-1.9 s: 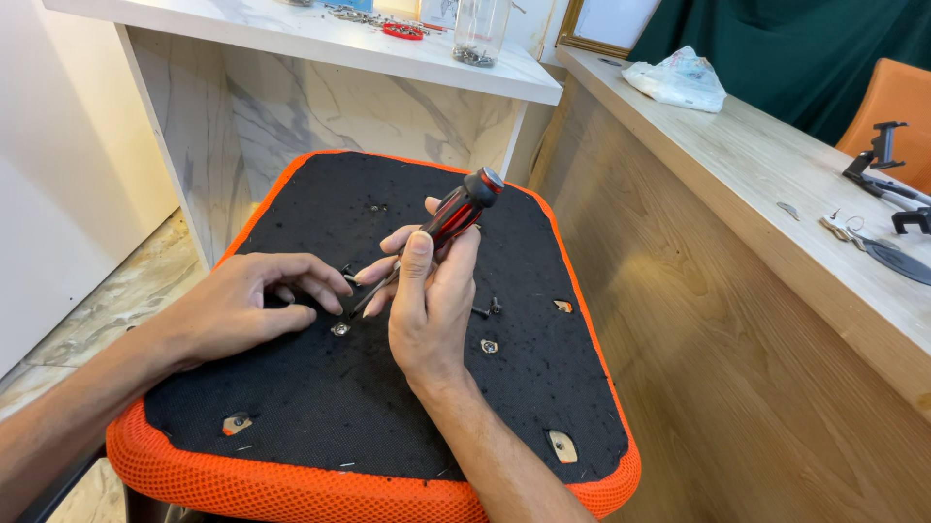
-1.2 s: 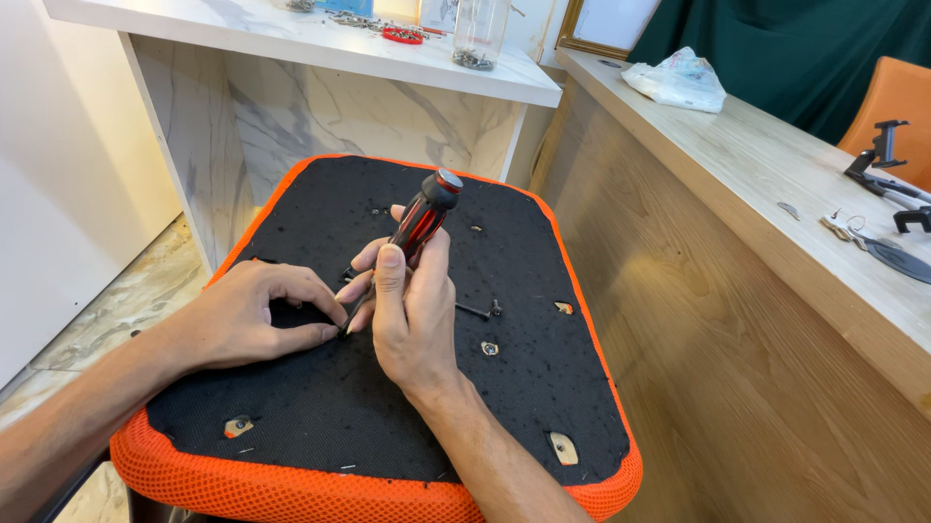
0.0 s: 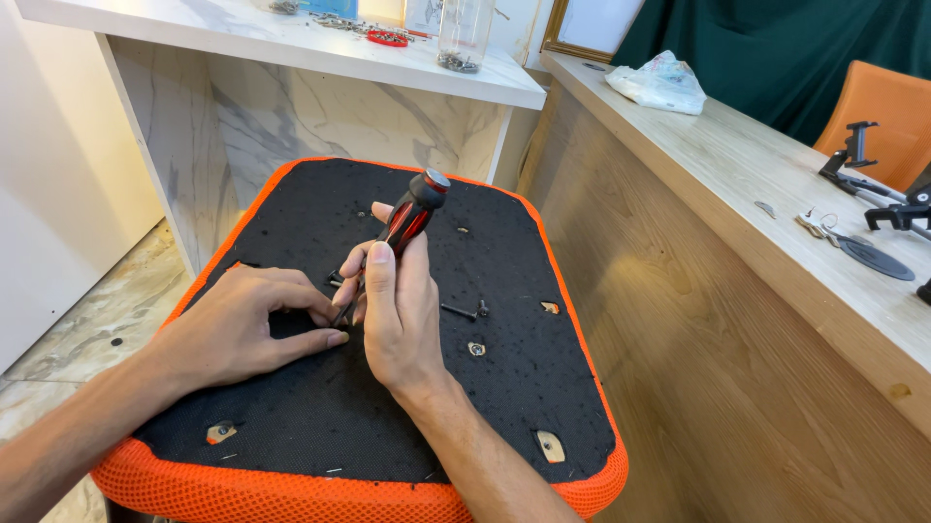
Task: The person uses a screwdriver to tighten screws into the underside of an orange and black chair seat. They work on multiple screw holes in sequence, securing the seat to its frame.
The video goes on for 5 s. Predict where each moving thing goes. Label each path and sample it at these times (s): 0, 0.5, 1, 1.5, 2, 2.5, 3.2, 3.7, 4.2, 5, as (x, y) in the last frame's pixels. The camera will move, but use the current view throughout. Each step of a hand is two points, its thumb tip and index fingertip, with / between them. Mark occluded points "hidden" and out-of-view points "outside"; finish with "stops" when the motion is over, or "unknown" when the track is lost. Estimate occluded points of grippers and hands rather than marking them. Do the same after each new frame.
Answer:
red and black screwdriver: (399, 232) (302, 213) (304, 212) (324, 217) (351, 212) (380, 216) (357, 220) (349, 207) (357, 211) (364, 217)
left hand: (335, 343)/(332, 319) (317, 333)/(321, 301) (320, 332)/(322, 300) (329, 340)/(329, 310) (337, 337)/(334, 315) (343, 338)/(344, 314) (306, 310)/(325, 288) (307, 270)/(312, 241) (310, 296)/(283, 196) (329, 299)/(326, 259)
right hand: (380, 245)/(376, 207) (287, 220)/(290, 206) (289, 231)/(300, 220) (301, 231)/(320, 223) (339, 216)/(336, 214) (367, 209)/(354, 214) (381, 208)/(340, 195) (349, 216)/(337, 207) (351, 218)/(345, 206) (383, 215)/(341, 205)

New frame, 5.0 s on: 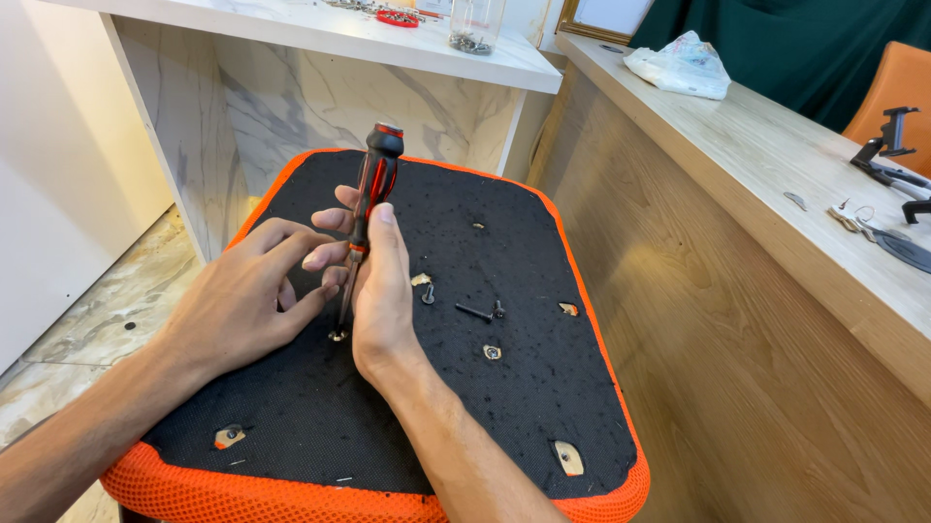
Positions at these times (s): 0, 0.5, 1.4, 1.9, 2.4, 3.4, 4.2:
red and black screwdriver: (367, 212) (367, 212) (347, 211) (378, 204) (380, 217) (359, 214) (364, 211)
left hand: (330, 297)/(327, 255) (333, 301)/(326, 263) (334, 306)/(317, 286) (335, 306)/(316, 289) (333, 308)/(321, 285) stops
right hand: (386, 210)/(342, 199) (375, 209)/(341, 198) (364, 211)/(328, 199) (381, 208)/(343, 199) (355, 215)/(351, 210) (331, 216)/(340, 213) (375, 207)/(336, 199)

